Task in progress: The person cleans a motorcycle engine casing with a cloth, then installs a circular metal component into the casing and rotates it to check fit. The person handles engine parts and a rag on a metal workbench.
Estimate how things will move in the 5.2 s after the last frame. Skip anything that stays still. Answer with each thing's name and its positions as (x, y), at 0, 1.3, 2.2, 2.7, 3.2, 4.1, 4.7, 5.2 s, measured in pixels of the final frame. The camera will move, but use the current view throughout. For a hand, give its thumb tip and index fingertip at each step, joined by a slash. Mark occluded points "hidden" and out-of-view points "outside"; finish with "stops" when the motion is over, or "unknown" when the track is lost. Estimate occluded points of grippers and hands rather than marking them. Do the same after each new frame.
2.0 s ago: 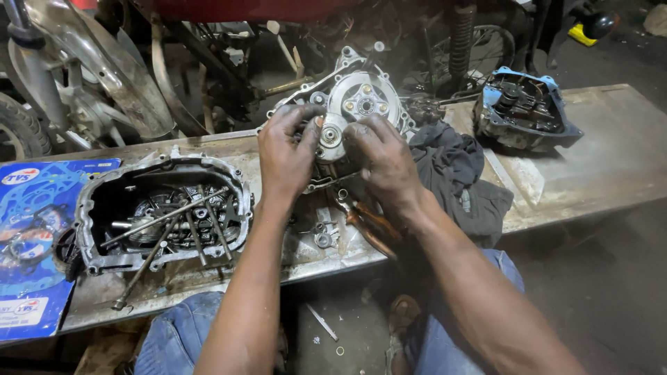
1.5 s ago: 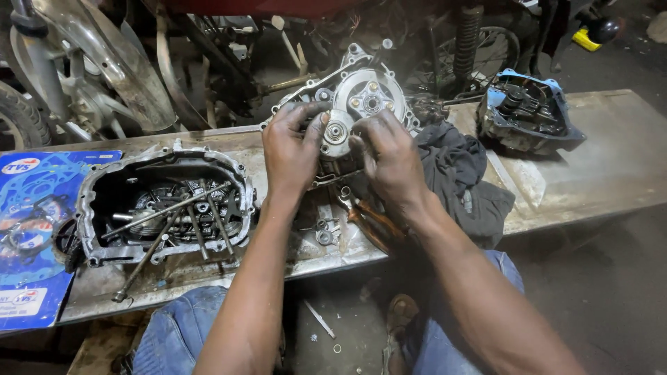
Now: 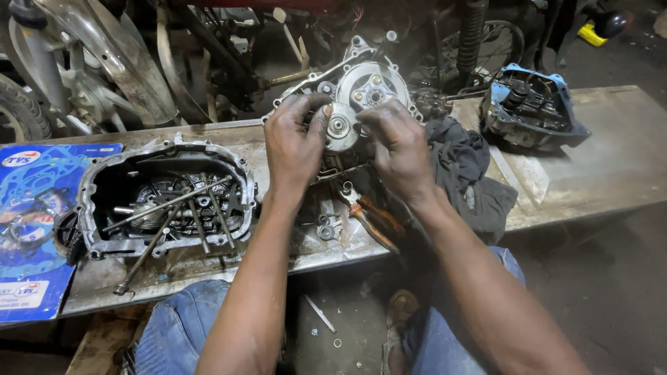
right hand: (364, 124)/(356, 120) (355, 124)/(352, 122) (350, 126)/(364, 134) (354, 131)/(354, 126) (348, 125)/(365, 131) (352, 127)/(359, 123) (344, 124)/(358, 127) (344, 117)/(360, 128)

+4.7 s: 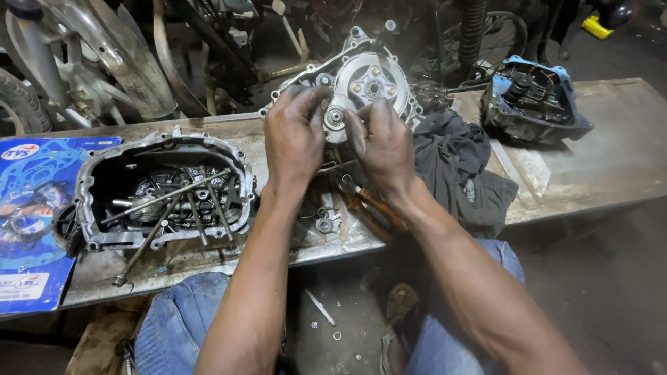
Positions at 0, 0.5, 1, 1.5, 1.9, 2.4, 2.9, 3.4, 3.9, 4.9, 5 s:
right hand: (341, 116)/(356, 119) (342, 109)/(358, 120) (355, 127)/(366, 124) (356, 128)/(371, 132) (349, 127)/(368, 125) (347, 130)/(370, 134) (355, 135)/(372, 128) (353, 123)/(367, 137) (365, 118)/(369, 142) (357, 128)/(369, 127) (359, 126)/(365, 127)

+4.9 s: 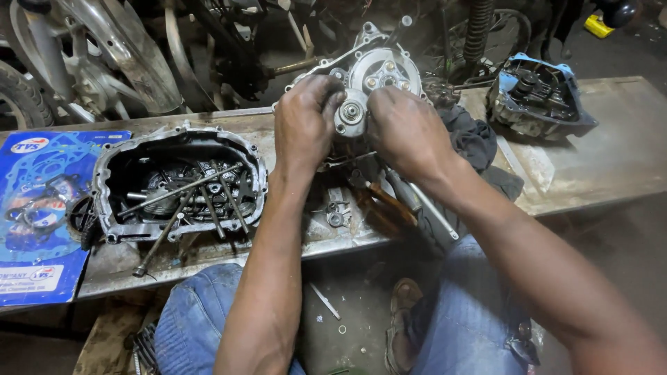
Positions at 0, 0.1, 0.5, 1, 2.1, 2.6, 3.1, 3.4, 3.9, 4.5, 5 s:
left hand: (342, 93)/(344, 92) (337, 88)/(343, 91) (346, 90)/(347, 86) (346, 93)/(344, 89) (348, 90)/(346, 91) (344, 90)/(346, 91) (341, 92)/(345, 89) (334, 95)/(347, 89) (341, 94)/(346, 88) (341, 94)/(344, 88) (377, 132)/(353, 80)
right hand: (372, 122)/(383, 120) (374, 119)/(380, 121) (371, 120)/(375, 117) (376, 107)/(377, 98) (365, 112)/(370, 110) (358, 107)/(376, 110) (355, 102)/(376, 116) (356, 100)/(378, 121) (373, 124)/(372, 108) (367, 118)/(370, 117) (412, 90)/(403, 86)

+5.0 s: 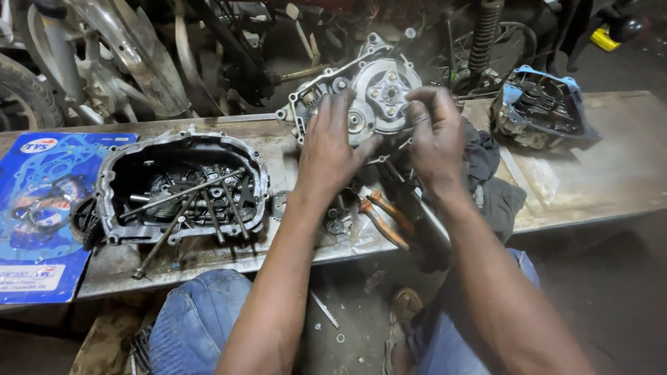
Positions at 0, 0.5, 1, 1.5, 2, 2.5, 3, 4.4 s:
left hand: (378, 143)/(354, 91) (367, 146)/(354, 94) (365, 145)/(355, 93) (362, 148)/(354, 94) (366, 144)/(356, 93) (358, 149)/(354, 94) (367, 148)/(356, 95) (370, 148)/(354, 94)
right hand: (413, 102)/(404, 98) (376, 122)/(366, 120) (370, 123)/(364, 127) (368, 125)/(371, 122) (364, 128)/(378, 128) (360, 123)/(377, 133) (359, 121)/(378, 140) (364, 131)/(385, 136)

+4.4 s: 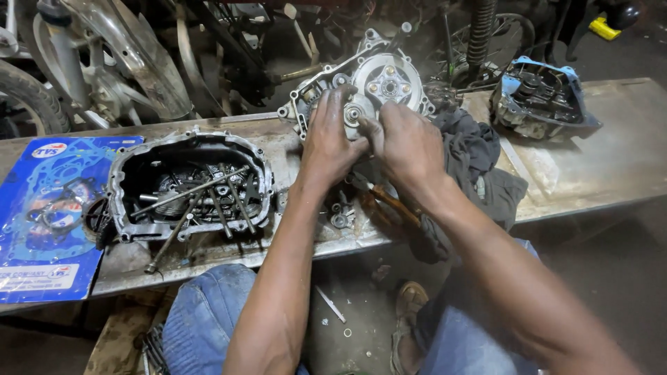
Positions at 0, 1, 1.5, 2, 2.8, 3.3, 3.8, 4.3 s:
left hand: (371, 141)/(353, 89) (360, 139)/(353, 85) (367, 142)/(352, 89) (365, 136)/(357, 92) (363, 129)/(357, 93) (368, 128)/(357, 93) (371, 137)/(356, 93) (366, 137)/(353, 96)
right hand: (364, 125)/(385, 129) (368, 126)/(380, 124) (361, 125)/(384, 132) (369, 133)/(386, 136) (370, 118)/(376, 137) (379, 129)/(382, 131) (367, 121)/(379, 134) (371, 128)/(385, 128)

